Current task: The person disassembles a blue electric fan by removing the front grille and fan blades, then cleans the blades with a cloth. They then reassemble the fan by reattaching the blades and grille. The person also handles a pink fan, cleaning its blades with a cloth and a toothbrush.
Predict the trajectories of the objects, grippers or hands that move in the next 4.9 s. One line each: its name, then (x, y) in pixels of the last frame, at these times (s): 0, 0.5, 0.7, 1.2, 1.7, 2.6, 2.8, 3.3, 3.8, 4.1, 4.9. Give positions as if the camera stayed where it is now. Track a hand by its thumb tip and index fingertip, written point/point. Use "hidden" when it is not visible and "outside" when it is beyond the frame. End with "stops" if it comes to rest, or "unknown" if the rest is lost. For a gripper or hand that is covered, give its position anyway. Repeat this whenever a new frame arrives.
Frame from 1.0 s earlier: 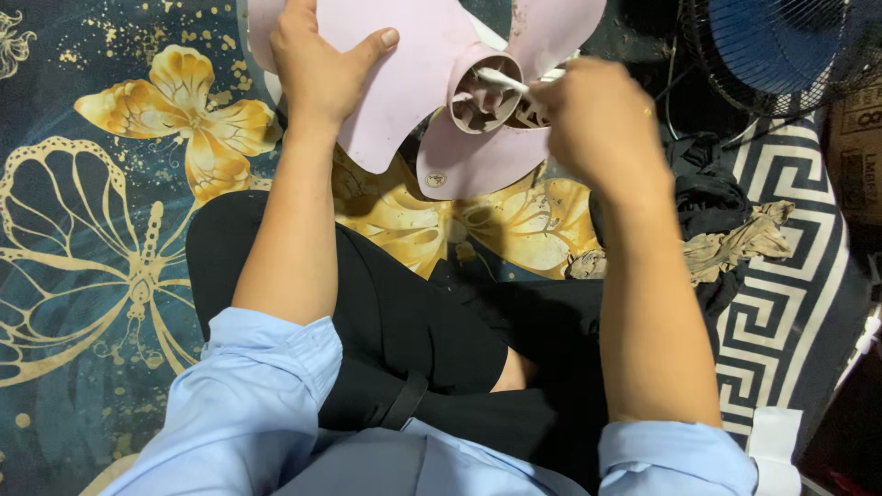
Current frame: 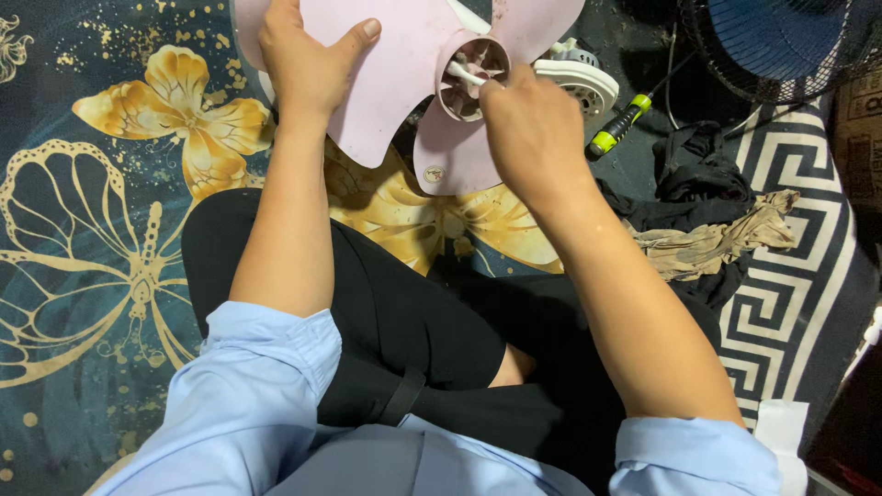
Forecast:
white and red toothbrush: (482, 84) (485, 82) (484, 98) (496, 86) (483, 114) (482, 132) (478, 124) (498, 147) (508, 139) (504, 140) (509, 129)
right hand: (503, 111)/(501, 106) (514, 109)/(501, 100) (519, 113)/(494, 98) (524, 110)/(501, 93) (507, 138)/(493, 128) (507, 151)/(492, 139) (514, 147)/(494, 135) (527, 161)/(513, 153) (530, 157)/(518, 147) (526, 154)/(510, 145) (527, 150)/(512, 137)

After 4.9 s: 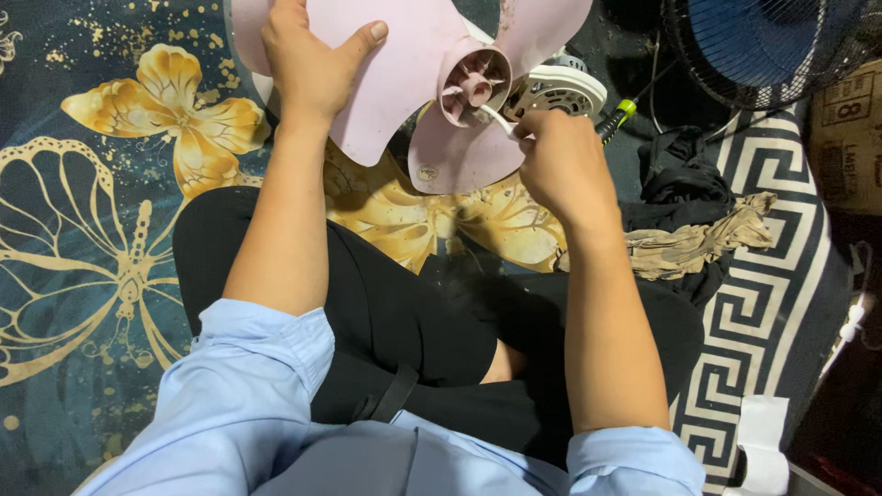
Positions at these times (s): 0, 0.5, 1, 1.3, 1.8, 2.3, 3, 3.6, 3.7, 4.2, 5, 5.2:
white and red toothbrush: (511, 130) (513, 133) (498, 137) (511, 141) (501, 132) (518, 83) (522, 73) (531, 86) (525, 79) (522, 100) (521, 126) (520, 119)
left hand: (381, 28)/(333, 5) (380, 32)/outside (382, 30)/outside (380, 30)/outside (378, 25)/outside (379, 26)/outside (383, 26)/outside (382, 28)/outside (383, 27)/outside (385, 26)/outside stops
right hand: (529, 151)/(514, 137) (537, 160)/(521, 145) (519, 159)/(505, 144) (535, 165)/(524, 150) (522, 159)/(518, 144) (548, 102)/(534, 95) (556, 95)/(536, 87) (555, 99)/(538, 91) (553, 98)/(535, 89) (554, 120)/(532, 109) (551, 143)/(532, 129) (550, 145)/(533, 131)

